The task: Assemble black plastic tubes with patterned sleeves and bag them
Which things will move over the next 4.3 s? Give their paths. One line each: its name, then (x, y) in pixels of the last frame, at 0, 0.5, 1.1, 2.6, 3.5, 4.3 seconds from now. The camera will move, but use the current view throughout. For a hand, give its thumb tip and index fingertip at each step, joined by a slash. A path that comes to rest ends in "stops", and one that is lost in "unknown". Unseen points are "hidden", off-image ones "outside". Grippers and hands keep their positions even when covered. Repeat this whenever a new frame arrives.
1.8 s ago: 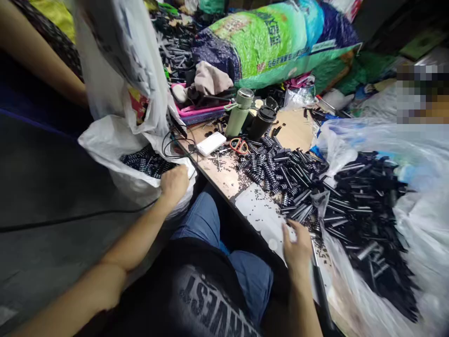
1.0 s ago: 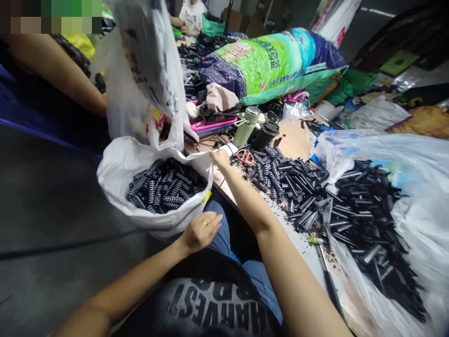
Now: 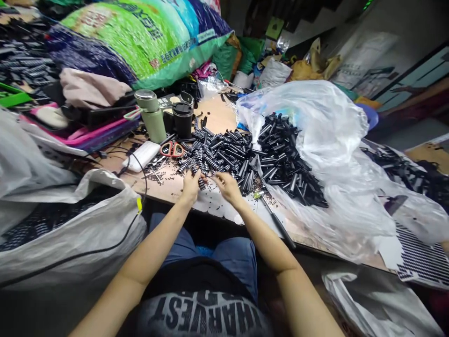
small yellow-headed mallet: (274, 216) (274, 216) (274, 216) (274, 216) (253, 214) (264, 206)
black-and-white patterned sleeve: hidden hidden (224, 191) (228, 203) (224, 201) hidden
black plastic tube: hidden (229, 176) (237, 192) (231, 201) (231, 202) hidden
right hand: (215, 177)/(214, 172) (240, 173)/(233, 170) (230, 204)/(242, 174) (225, 214)/(237, 186) (256, 219)/(254, 226) (267, 209)/(265, 217)

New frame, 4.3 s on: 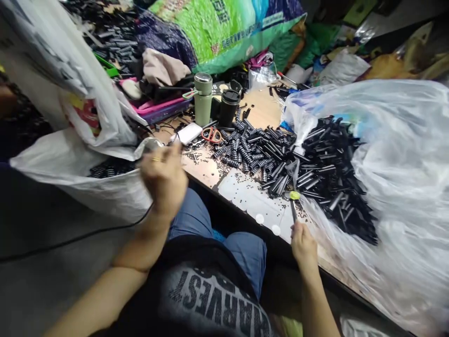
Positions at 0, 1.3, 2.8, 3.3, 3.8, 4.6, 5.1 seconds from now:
small yellow-headed mallet: (295, 217) (309, 242) stops
black-and-white patterned sleeve: hidden (225, 175) (189, 161) (195, 166) (204, 166) (241, 175) (239, 170)
left hand: (191, 161)/(190, 147) (230, 162)/(229, 165) (194, 157)/(193, 152) (200, 164)/(200, 157) (209, 163)/(210, 158) (246, 176)/(248, 168) (248, 170)/(245, 167)
right hand: (296, 221)/(291, 229) (244, 165)/(242, 165) (195, 147)/(195, 149) (201, 159)/(200, 160) (213, 154)/(212, 156) (250, 171)/(247, 166) (265, 165)/(263, 163)

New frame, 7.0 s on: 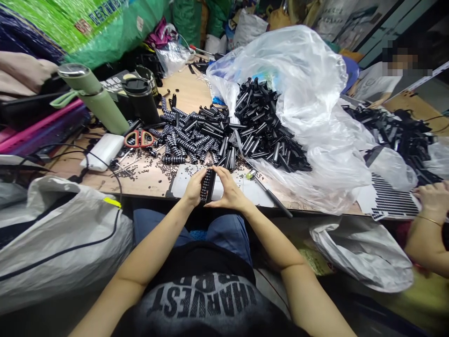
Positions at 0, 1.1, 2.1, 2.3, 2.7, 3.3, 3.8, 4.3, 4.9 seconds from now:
small yellow-headed mallet: (269, 193) (267, 192) (223, 197) (254, 183) (271, 190) (273, 196) stops
left hand: (208, 169)/(211, 169) (214, 187)/(222, 182) (225, 192)/(227, 179) (175, 179)/(180, 168) (182, 162)/(183, 156) (167, 155)/(165, 153) (182, 148)/(178, 143) (191, 160)/(192, 147) (153, 155)/(160, 145)
right hand: (207, 207)/(213, 165) (263, 191)/(266, 191) (224, 199)/(225, 206) (255, 186)/(254, 193) (268, 188)/(272, 190) (186, 149)/(188, 150) (210, 153)/(211, 153) (199, 150)/(200, 151) (188, 152)/(191, 150)

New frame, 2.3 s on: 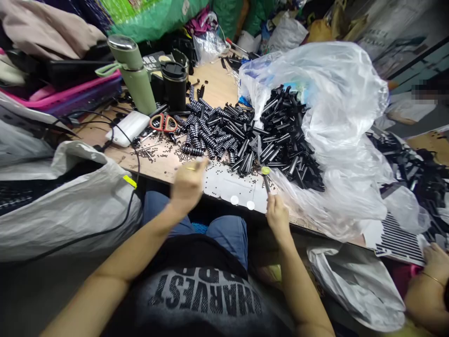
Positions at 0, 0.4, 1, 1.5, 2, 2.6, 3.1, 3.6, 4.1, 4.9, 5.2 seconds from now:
small yellow-headed mallet: (269, 191) (281, 201) (282, 208) stops
black-and-white patterned sleeve: hidden hidden hidden hidden hidden hidden hidden (215, 161) (216, 173) (230, 168) (230, 175)
black plastic tube: hidden hidden hidden hidden hidden hidden hidden hidden (247, 142) (239, 173) (243, 180)
left hand: (197, 171)/(203, 161) (202, 154)/(203, 148) (187, 145)/(185, 142) (203, 141)/(199, 135) (210, 154)/(214, 142) (175, 142)/(182, 133) (208, 154)/(207, 137) (222, 166)/(221, 153) (225, 161)/(223, 159) (244, 173)/(236, 171) (239, 163)/(240, 163)
right hand: (270, 195)/(267, 201) (280, 199)/(282, 201) (209, 143)/(209, 144) (231, 152)/(231, 151) (221, 146)/(222, 147) (208, 146)/(211, 144) (214, 168)/(217, 165) (238, 156)/(236, 153) (244, 151)/(246, 150) (236, 182)/(244, 154) (234, 194)/(251, 161)

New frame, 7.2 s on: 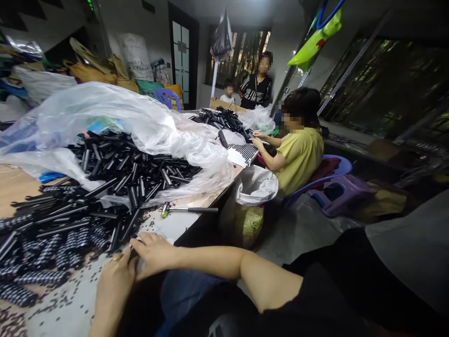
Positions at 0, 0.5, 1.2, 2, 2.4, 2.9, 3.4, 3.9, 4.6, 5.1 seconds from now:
small yellow-headed mallet: (189, 210) (186, 212) (154, 237) (148, 231) (172, 215) (170, 216) (165, 221) stops
black-and-white patterned sleeve: hidden hidden hidden hidden hidden hidden hidden outside (40, 299) (78, 265)
black plastic tube: hidden hidden hidden hidden hidden hidden hidden (99, 223) (115, 237) (136, 250)
left hand: (132, 257)/(132, 249) (130, 263)/(132, 251) (137, 256)/(133, 243) (64, 300)/(69, 276) outside (73, 237)/(73, 236) (65, 260)/(54, 261) outside (61, 278)/(63, 279) (88, 261)/(84, 267)
right hand: (132, 272)/(132, 239) (181, 214)/(185, 210) (155, 237)/(162, 241) (157, 224)/(167, 228) (174, 211)/(182, 211) (162, 216)/(164, 213) (101, 215)/(101, 215) (105, 223)/(113, 221) (109, 260)/(111, 252) (124, 261)/(123, 259)

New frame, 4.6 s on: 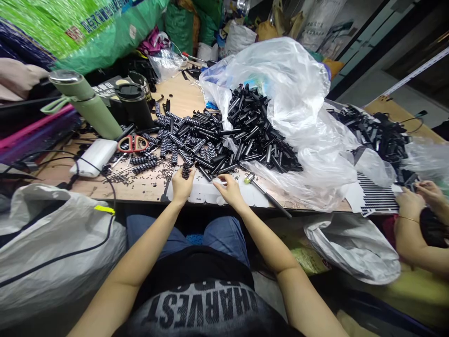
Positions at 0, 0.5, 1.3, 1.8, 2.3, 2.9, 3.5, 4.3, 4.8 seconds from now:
small yellow-headed mallet: (267, 196) (267, 196) (267, 196) (267, 196) (267, 196) (267, 196) (255, 191) (213, 202) (272, 192)
black-and-white patterned sleeve: (186, 170) (199, 168) (197, 175) (199, 185) (205, 191) (217, 183) (213, 184) hidden hidden
black plastic tube: (223, 171) (225, 190) (208, 178) (215, 186) (209, 190) (221, 181) (220, 184) hidden hidden
left hand: (196, 169)/(194, 170) (204, 171)/(200, 172) (210, 180)/(205, 182) (202, 169)/(207, 170) (209, 171)/(213, 174) (223, 184)/(223, 176) (213, 187)/(221, 182) (225, 199)/(225, 182) (103, 183)/(91, 166)
right hand: (213, 182)/(215, 178) (217, 190)/(217, 188) (207, 185)/(211, 164) (209, 206)/(218, 168) (203, 214)/(212, 169) (212, 201)/(221, 174) (254, 195)/(251, 200) (222, 204)/(223, 210) (274, 194)/(275, 199)

